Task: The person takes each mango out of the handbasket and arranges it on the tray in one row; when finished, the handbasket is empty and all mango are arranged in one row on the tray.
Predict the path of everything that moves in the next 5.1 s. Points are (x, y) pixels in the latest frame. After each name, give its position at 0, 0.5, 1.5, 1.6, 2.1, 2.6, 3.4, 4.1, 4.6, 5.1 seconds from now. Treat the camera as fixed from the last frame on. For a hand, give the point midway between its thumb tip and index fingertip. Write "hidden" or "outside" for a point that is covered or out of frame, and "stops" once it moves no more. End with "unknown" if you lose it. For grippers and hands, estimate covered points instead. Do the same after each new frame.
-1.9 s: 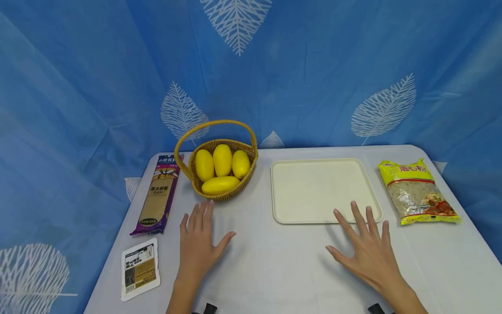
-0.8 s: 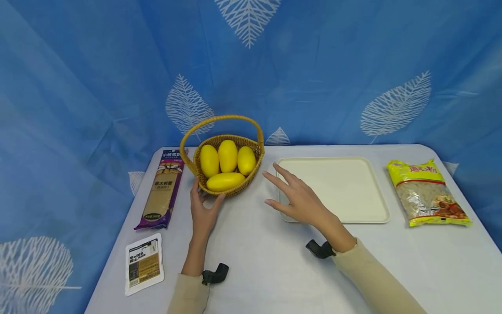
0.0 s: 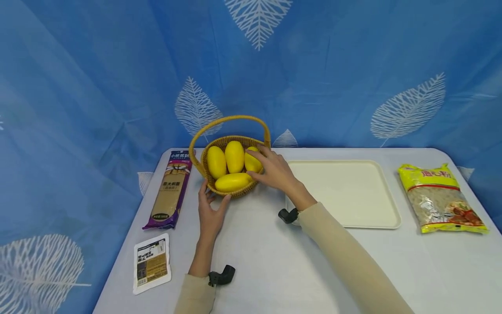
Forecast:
yellow mango: (253, 160) (252, 161) (252, 157) (251, 155) (252, 154) (278, 161) (298, 176) stops
right hand: (248, 162) (245, 164) (248, 160) (249, 159) (251, 159) (279, 168) (300, 180) (303, 182) (303, 184) (290, 172)

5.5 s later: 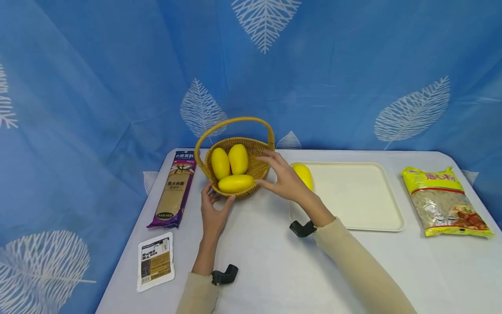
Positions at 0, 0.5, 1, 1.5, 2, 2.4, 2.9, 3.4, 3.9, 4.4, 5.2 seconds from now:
yellow mango: (238, 159) (238, 159) (238, 159) (238, 159) (237, 159) (238, 157) (238, 156) (243, 154) (265, 160) (304, 164) (329, 175)
right hand: (258, 170) (247, 171) (235, 162) (234, 164) (234, 165) (234, 163) (235, 161) (241, 160) (265, 169) (304, 176) (328, 183)

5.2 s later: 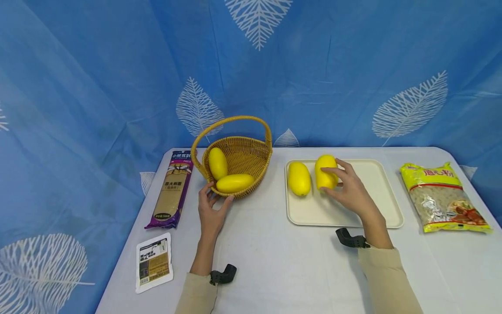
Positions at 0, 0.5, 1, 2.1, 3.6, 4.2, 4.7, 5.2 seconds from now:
yellow mango: (235, 183) (235, 183) (235, 183) (235, 183) (232, 180) (233, 166) (235, 166) (245, 162)
right hand: (326, 180) (323, 183) (322, 182) (266, 177) (232, 182) (231, 171) (234, 169) (244, 165)

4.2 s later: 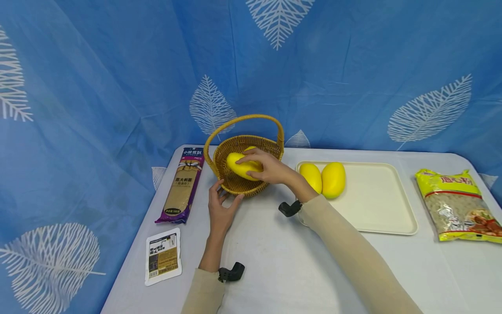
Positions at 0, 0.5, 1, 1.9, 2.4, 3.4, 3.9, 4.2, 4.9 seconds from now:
yellow mango: (245, 166) (247, 165) (257, 162) (335, 162) (360, 176) (357, 183) stops
right hand: (243, 170) (246, 168) (256, 165) (334, 167) (359, 177) (359, 179) (361, 177) (354, 174) (312, 179)

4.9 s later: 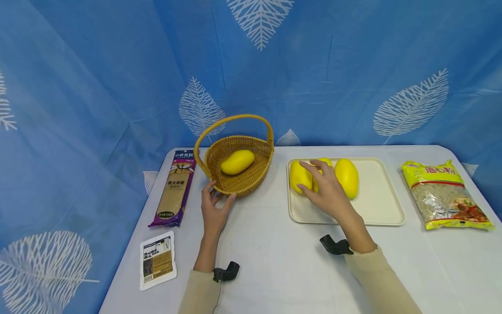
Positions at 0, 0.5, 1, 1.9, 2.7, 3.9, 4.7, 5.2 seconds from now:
yellow mango: (238, 162) (238, 162) (238, 162) (237, 167) (238, 167) (244, 159) (271, 165) (300, 167)
right hand: (302, 175) (258, 177) (243, 170) (234, 173) (233, 173) (242, 169) (270, 179) (298, 180)

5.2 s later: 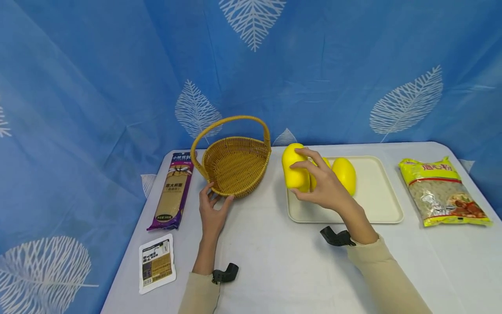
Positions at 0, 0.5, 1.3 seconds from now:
yellow mango: (296, 167) (341, 162) (371, 175)
right hand: (294, 180) (341, 173) (369, 183)

